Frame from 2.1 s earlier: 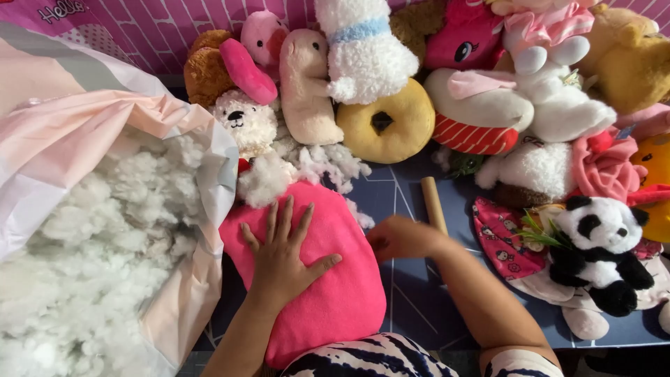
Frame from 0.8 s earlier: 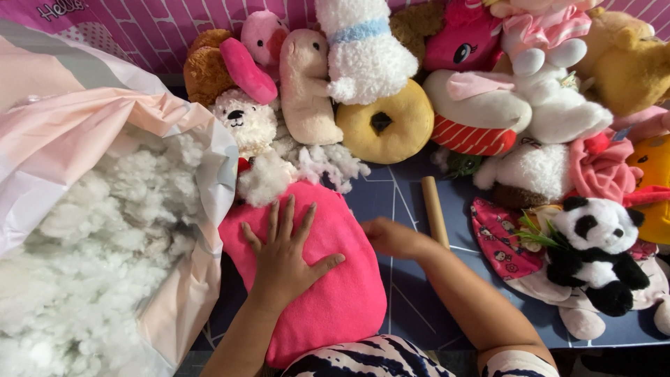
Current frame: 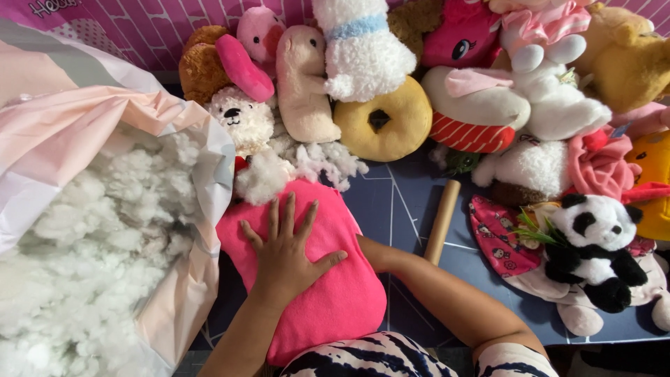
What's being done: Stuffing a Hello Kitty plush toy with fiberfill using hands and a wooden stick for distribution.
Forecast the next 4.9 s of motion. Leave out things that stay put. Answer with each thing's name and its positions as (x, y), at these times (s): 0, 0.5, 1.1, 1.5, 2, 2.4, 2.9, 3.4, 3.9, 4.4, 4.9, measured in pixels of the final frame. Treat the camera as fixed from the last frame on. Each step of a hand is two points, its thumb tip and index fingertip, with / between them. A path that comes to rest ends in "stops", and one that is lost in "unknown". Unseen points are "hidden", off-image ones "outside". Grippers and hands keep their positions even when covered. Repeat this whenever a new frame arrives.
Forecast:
small white fiberfill clump: (263, 178) (263, 178) (263, 178) (263, 178) (252, 182) (341, 163) hidden hidden hidden hidden hidden
left hand: (346, 254)/(314, 202) (345, 253)/(315, 202) (343, 253)/(312, 201) (325, 246)/(305, 207) (330, 246)/(301, 232) (329, 245)/(309, 207) stops
right hand: (352, 235)/(342, 226) (349, 275)/(342, 272) (400, 228)/(400, 204) (352, 263)/(348, 222) (257, 200)/(238, 182) (346, 176)/(343, 147) (357, 270)/(353, 268) (376, 259)/(372, 221) (359, 287)/(363, 283) (353, 283)/(377, 280) (367, 239)/(372, 235)

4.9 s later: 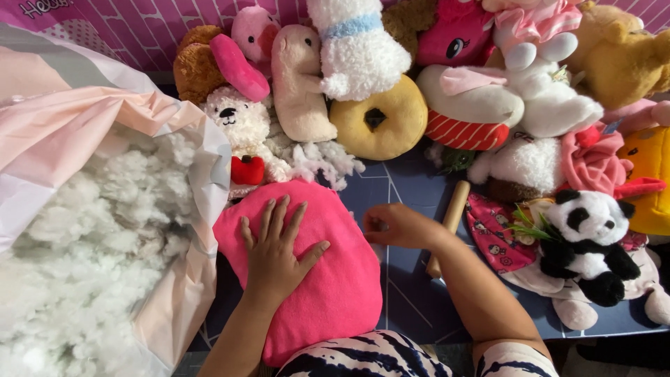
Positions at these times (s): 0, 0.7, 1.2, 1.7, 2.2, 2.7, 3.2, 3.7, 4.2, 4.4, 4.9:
wooden stick: (448, 228) (448, 228) (448, 228) (448, 228) (448, 228) (448, 228) (430, 207) (425, 211) (405, 208) (404, 213) (408, 209)
left hand: (328, 243)/(305, 204) (328, 243)/(305, 204) (329, 244)/(305, 204) (330, 242)/(306, 204) (331, 242)/(306, 204) (329, 244)/(304, 203) (335, 260)/(320, 220) (352, 284)/(331, 234) (359, 290)/(338, 227) stops
right hand: (363, 238)/(367, 234) (378, 245)/(362, 239) (361, 236)/(347, 223) (362, 259)/(353, 260) (359, 253)/(355, 247) (417, 212)/(416, 200) (453, 238)/(445, 208) (455, 183)/(457, 176) (421, 174)/(423, 171) (425, 177)/(427, 173) (435, 173)/(435, 172)

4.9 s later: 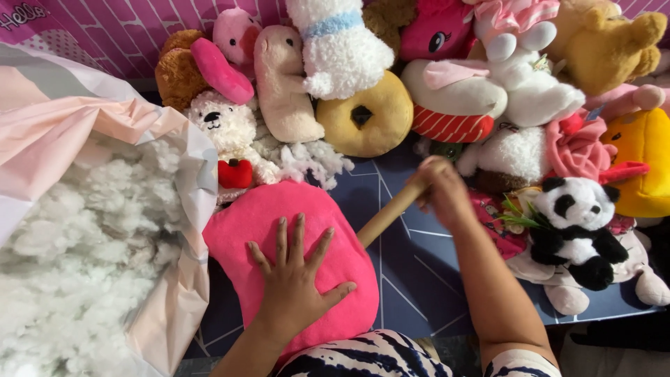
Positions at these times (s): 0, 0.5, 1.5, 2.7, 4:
wooden stick: (398, 205) (402, 201) (389, 189) (385, 207) (417, 181)
right hand: (424, 168)/(425, 167) (437, 164)/(439, 161) (426, 166)/(427, 167) (411, 177)/(413, 168) (453, 164)/(465, 158)

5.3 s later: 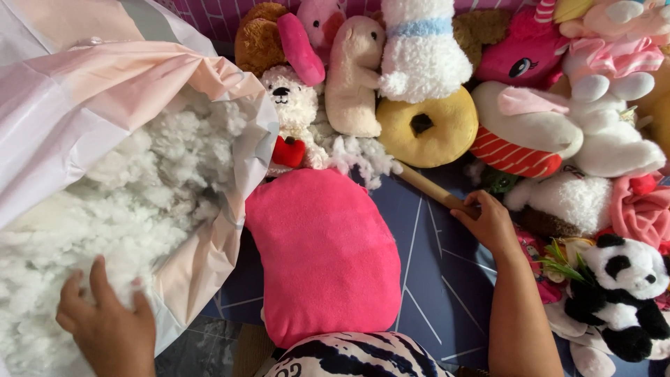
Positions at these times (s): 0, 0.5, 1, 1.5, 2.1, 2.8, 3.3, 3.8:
wooden stick: (432, 190) (435, 191) (434, 191) (436, 191) (453, 200) stops
handful of white fiberfill: (131, 267) (155, 246) (196, 239) (377, 167) (405, 183) stops
large handful of white fiberfill: hidden hidden hidden hidden hidden (158, 214) (176, 231) (178, 257)
left hand: (133, 293)/(100, 262) (180, 251)/(149, 236) (203, 252)/(191, 231) (389, 193)/(402, 176) (281, 192)/(277, 177) (156, 182)/(74, 157) (184, 241)/(179, 215) (170, 209)/(71, 186)
right hand: (454, 213)/(466, 206) (453, 214)/(465, 206) (453, 215)/(464, 207) (456, 211)/(469, 202) (462, 201)/(473, 202) stops

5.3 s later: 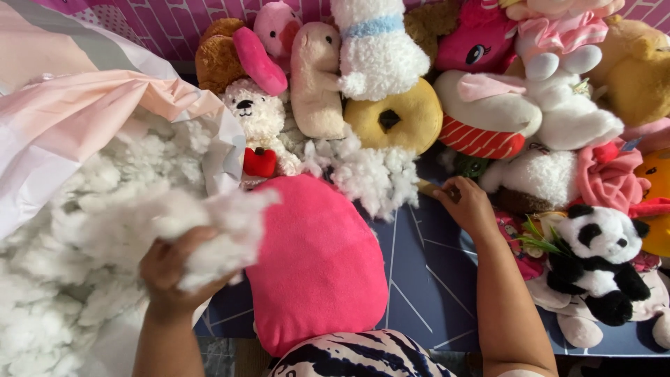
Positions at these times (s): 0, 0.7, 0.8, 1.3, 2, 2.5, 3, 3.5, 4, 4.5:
large handful of white fiberfill: (215, 232) (392, 184) (391, 193) (391, 193) (403, 182) (458, 174) (437, 179) stops
left hand: (246, 266)/(212, 235) (344, 216)/(361, 184) (301, 211)/(296, 170) (193, 245)/(155, 219) (371, 241)/(369, 227) (364, 246)/(365, 236) (369, 233)/(367, 225) (365, 231)/(365, 227) (368, 233)/(365, 230) (370, 237)/(367, 231)
right hand: (436, 193)/(444, 190) (458, 188)/(457, 172) (471, 177)/(467, 168) (438, 204)/(425, 174) (403, 218)/(393, 201) (462, 197)/(486, 186) (394, 231)/(379, 229) (387, 249)/(380, 239) (360, 270)/(349, 263) (359, 276)/(350, 273)

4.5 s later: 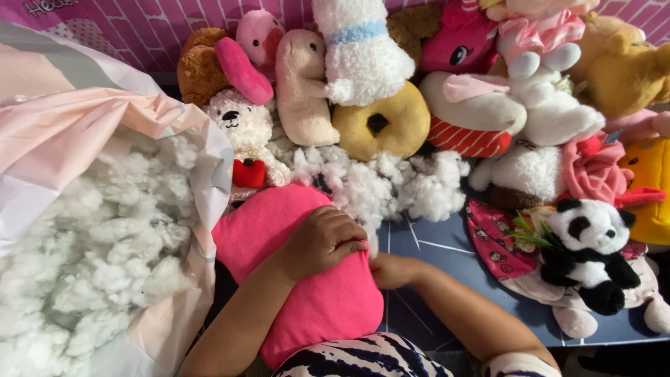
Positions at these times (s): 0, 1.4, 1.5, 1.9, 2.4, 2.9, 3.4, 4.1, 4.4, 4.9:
left hand: (369, 245)/(365, 239) (361, 249)/(331, 195) (365, 248)/(332, 191) (362, 249)/(331, 187) stops
right hand: (359, 283)/(350, 280) (373, 252)/(357, 232) (373, 248)/(354, 221) (342, 254)/(330, 243) (365, 239)/(347, 228) (372, 215)/(356, 197) (373, 212)/(359, 191) (367, 251)/(355, 238) (357, 254)/(344, 252) (349, 239)/(341, 231)

